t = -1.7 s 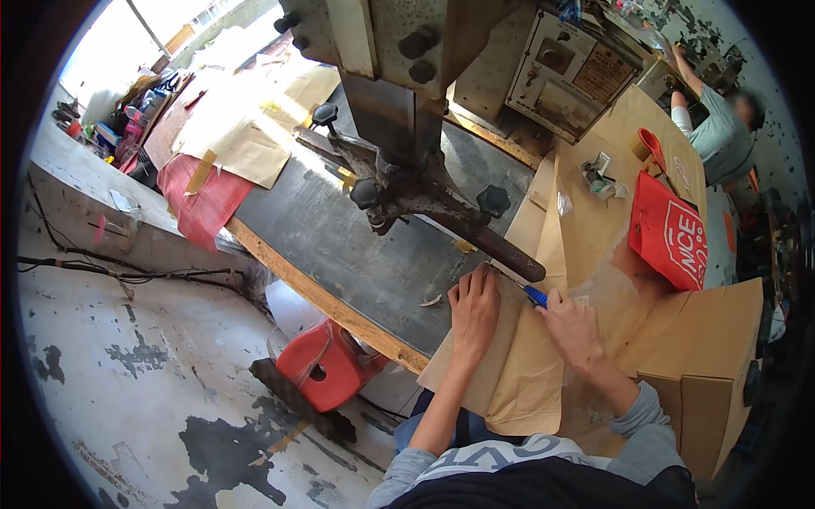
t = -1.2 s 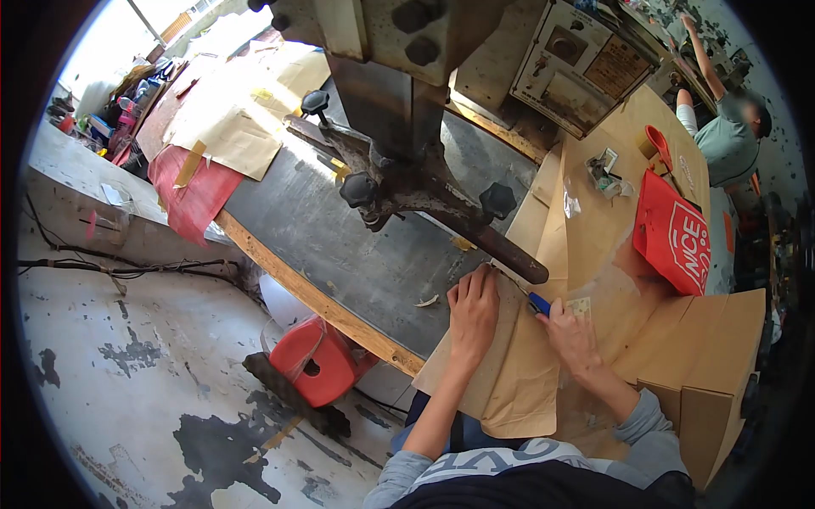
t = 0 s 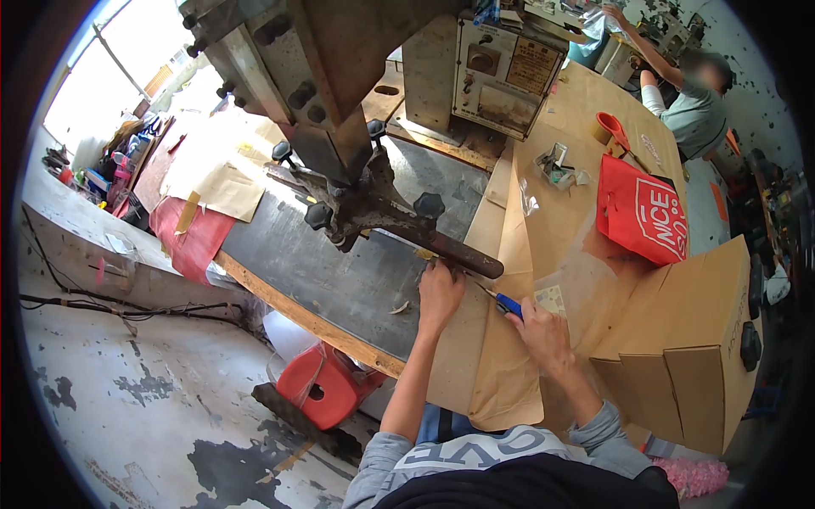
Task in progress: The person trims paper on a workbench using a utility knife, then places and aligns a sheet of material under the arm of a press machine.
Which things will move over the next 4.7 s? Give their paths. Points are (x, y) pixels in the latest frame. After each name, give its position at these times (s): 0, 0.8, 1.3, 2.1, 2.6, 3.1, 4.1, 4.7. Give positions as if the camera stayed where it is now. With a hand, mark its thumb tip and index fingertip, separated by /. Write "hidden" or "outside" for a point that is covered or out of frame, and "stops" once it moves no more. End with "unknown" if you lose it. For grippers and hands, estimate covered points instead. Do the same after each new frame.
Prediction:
blue utility knife: (508, 304) (508, 304) (505, 302) (493, 283) (524, 313) (522, 328) (533, 330) (547, 336)
left hand: (459, 273)/(449, 264) (457, 277)/(451, 270) (462, 280)/(451, 268) (461, 282)/(450, 270) (446, 293)/(442, 273) (449, 297)/(444, 276) (455, 290)/(457, 276) (470, 318)/(465, 284)
right hand: (509, 316)/(527, 313) (505, 318)/(522, 318) (506, 314)/(524, 315) (511, 293)/(514, 294) (523, 330)/(542, 329) (521, 346)/(541, 345) (534, 343)/(552, 342) (547, 352)/(563, 354)

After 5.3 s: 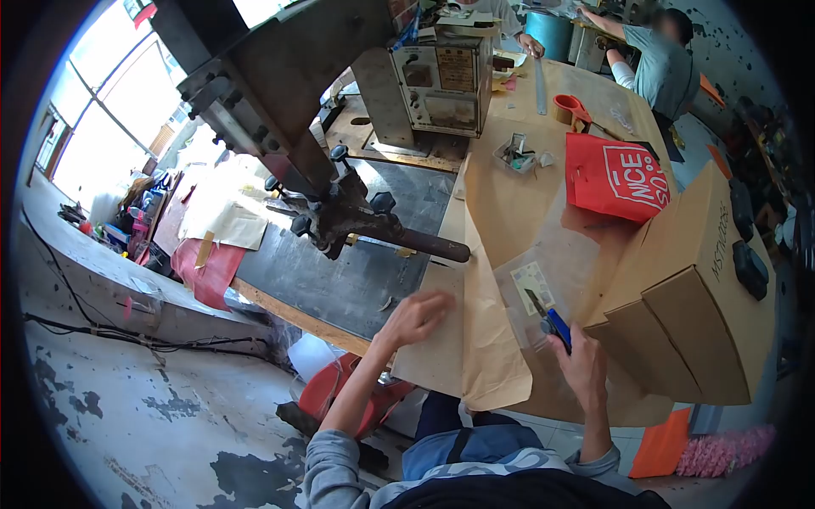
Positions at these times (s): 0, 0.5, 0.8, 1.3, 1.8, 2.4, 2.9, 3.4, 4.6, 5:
blue utility knife: (556, 324) (569, 329) (553, 327) (542, 334) (566, 310) stops
large brown kraft paper: (509, 248) (509, 248) (509, 248) (509, 248) (509, 248) (501, 258) (503, 269) (498, 275) (493, 276) (488, 278)
left hand: (440, 322)/(453, 300) (415, 368)/(421, 355) (386, 375)/(385, 367) (417, 433)/(433, 420) (427, 338)/(422, 309) (425, 355)/(412, 324) (428, 341)/(431, 323) (430, 339)/(437, 329) unknown
right hand: (550, 339)/(567, 338) (555, 346)/(572, 350) (529, 346)/(548, 351) (511, 352)/(528, 362) (552, 336)/(575, 321) (451, 405)/(477, 365) (460, 394)/(481, 361) (463, 384)/(485, 361) stops

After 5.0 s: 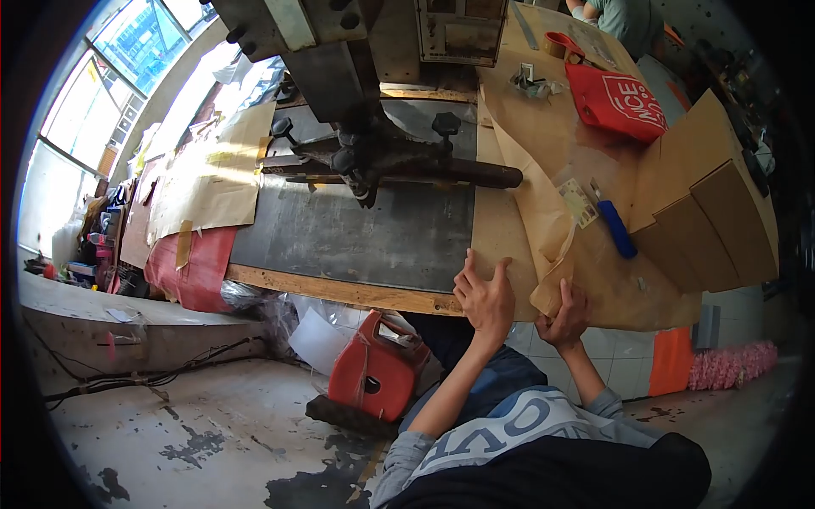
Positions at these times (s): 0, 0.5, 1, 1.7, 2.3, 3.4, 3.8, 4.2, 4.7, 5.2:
large brown kraft paper: (545, 197) (544, 188) (548, 195) (552, 231) stops
red plastic stool: (372, 377) (372, 377) (372, 377) (372, 377) (372, 377) (343, 354) (335, 362) stops
left hand: (497, 275)/(504, 259) (504, 280)/(510, 267) (508, 286)/(512, 274) (408, 415)/(381, 403) (408, 414)/(381, 403) (349, 351)/(335, 352) (332, 332)/(316, 336) (336, 336)/(321, 336) (354, 356)/(347, 355) (303, 332)/(306, 326)
right hand: (542, 310)/(565, 279) (539, 312)/(563, 280) (539, 312)/(563, 280) (543, 309)/(558, 277) (544, 309)/(558, 280) (385, 308)/(373, 297) (380, 308)/(360, 292) (377, 308)/(361, 290) (382, 293)/(372, 279) (381, 294)/(374, 278)

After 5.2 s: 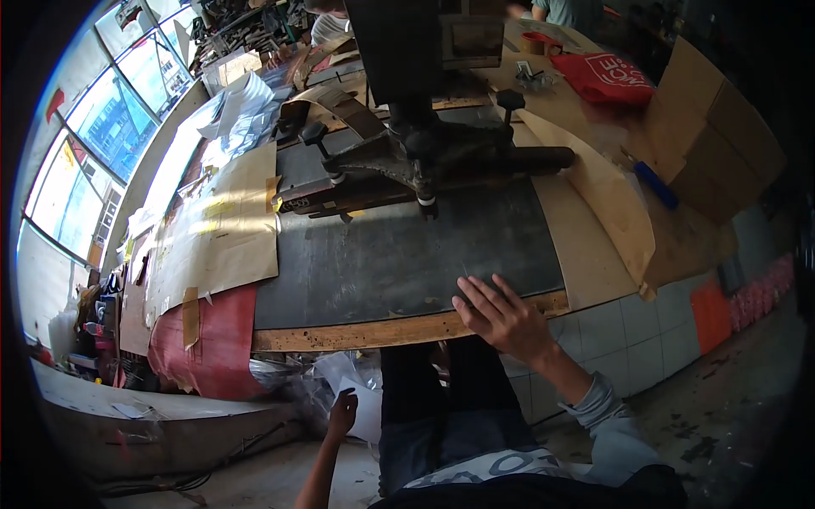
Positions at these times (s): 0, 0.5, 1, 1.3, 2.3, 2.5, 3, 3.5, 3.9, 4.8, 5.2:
red sheet with tape: (208, 341) (208, 341) (208, 341) (208, 341) (208, 341) (208, 341) (208, 341) (212, 354) (203, 348) (409, 379) (390, 318)
cream paper sheet with tape and yellow marks: (216, 229) (216, 229) (216, 229) (216, 229) (216, 229) (216, 229) (216, 229) (204, 241) (143, 202) (167, 236) (167, 236)
left hand: (357, 401)/(357, 394) (441, 391)/(452, 385) (442, 375)/(450, 368) (441, 376)/(450, 369) (439, 383)/(443, 373) (438, 394)/(434, 376) (242, 392)/(224, 370) (210, 391)/(207, 387) (211, 387)/(208, 377) (406, 454)/(402, 434) (365, 416)/(356, 410)
right hand: (472, 317)/(462, 299) (455, 376)/(446, 364) (443, 392)/(441, 380) (443, 392)/(440, 381) (441, 397)/(438, 386) (438, 400)/(433, 390) (397, 388)/(389, 379) (234, 274)/(218, 262) (132, 193)/(136, 186) (453, 367)/(439, 351) (507, 287)/(498, 259)

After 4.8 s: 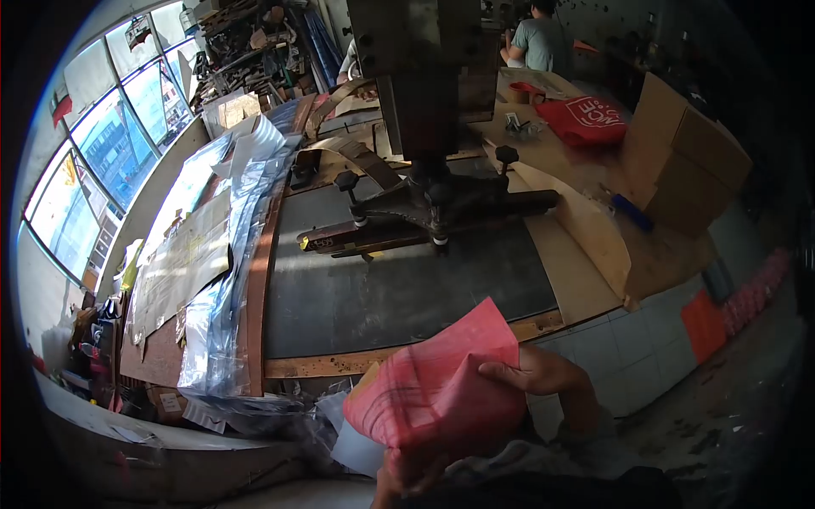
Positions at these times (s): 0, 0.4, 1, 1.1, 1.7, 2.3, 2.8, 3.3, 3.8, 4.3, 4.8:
red sheet with tape: (436, 388) (419, 336) (443, 297) (442, 300) (448, 305) (454, 299) (457, 301) (458, 303) (450, 297) (446, 302) (437, 311)
left hand: (436, 457)/(432, 438) (392, 430)/(386, 423) (373, 378)/(374, 353) (373, 378)/(374, 354) (379, 376)/(381, 348) (464, 367)/(475, 335) (463, 369)/(478, 338) (464, 363)/(480, 333) (465, 358)/(476, 324) (353, 313)/(321, 291) (328, 329)/(312, 298)
right hand: (478, 365)/(462, 359) (515, 299)/(506, 281) (543, 249)/(554, 223) (547, 256)/(558, 231) (558, 273)/(561, 253) (577, 253)/(587, 229) (606, 233)/(616, 215) (625, 231)/(627, 220) (537, 274)/(541, 250) (544, 272)/(558, 248) (530, 266)/(535, 249)

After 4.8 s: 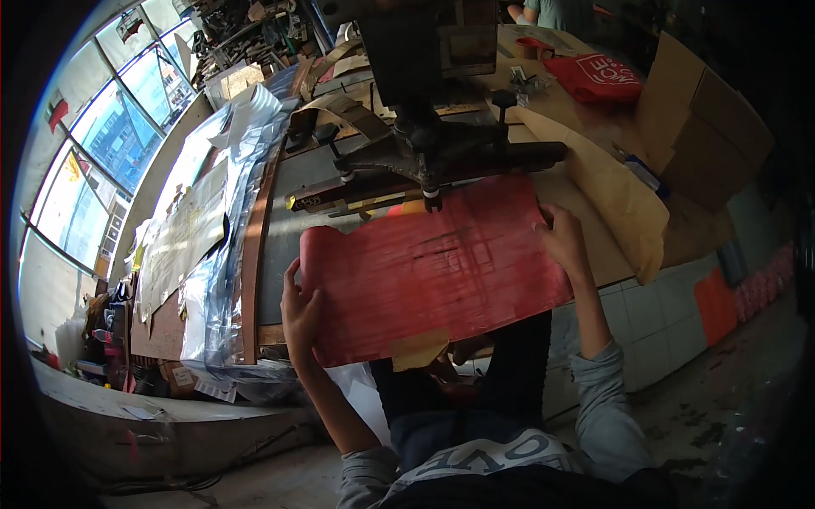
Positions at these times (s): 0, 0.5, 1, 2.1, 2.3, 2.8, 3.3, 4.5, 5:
red sheet with tape: (433, 272) (402, 269) (416, 243) stops
left hand: (316, 293)/(301, 261) (283, 292)/(275, 272) (307, 233)/(298, 228) (305, 231)/(298, 225) (304, 231)/(296, 225) (296, 233)/(290, 230) (292, 233)/(286, 231) (307, 256)/(299, 243) (310, 254)/(310, 240)
right hand: (534, 225)/(540, 207) (494, 208)/(500, 193) (524, 192)/(526, 185) (534, 205)/(534, 197) (533, 206)/(532, 193) (531, 205)/(531, 190) (543, 206)/(540, 192) (540, 199)/(546, 187) (538, 205)/(546, 198)

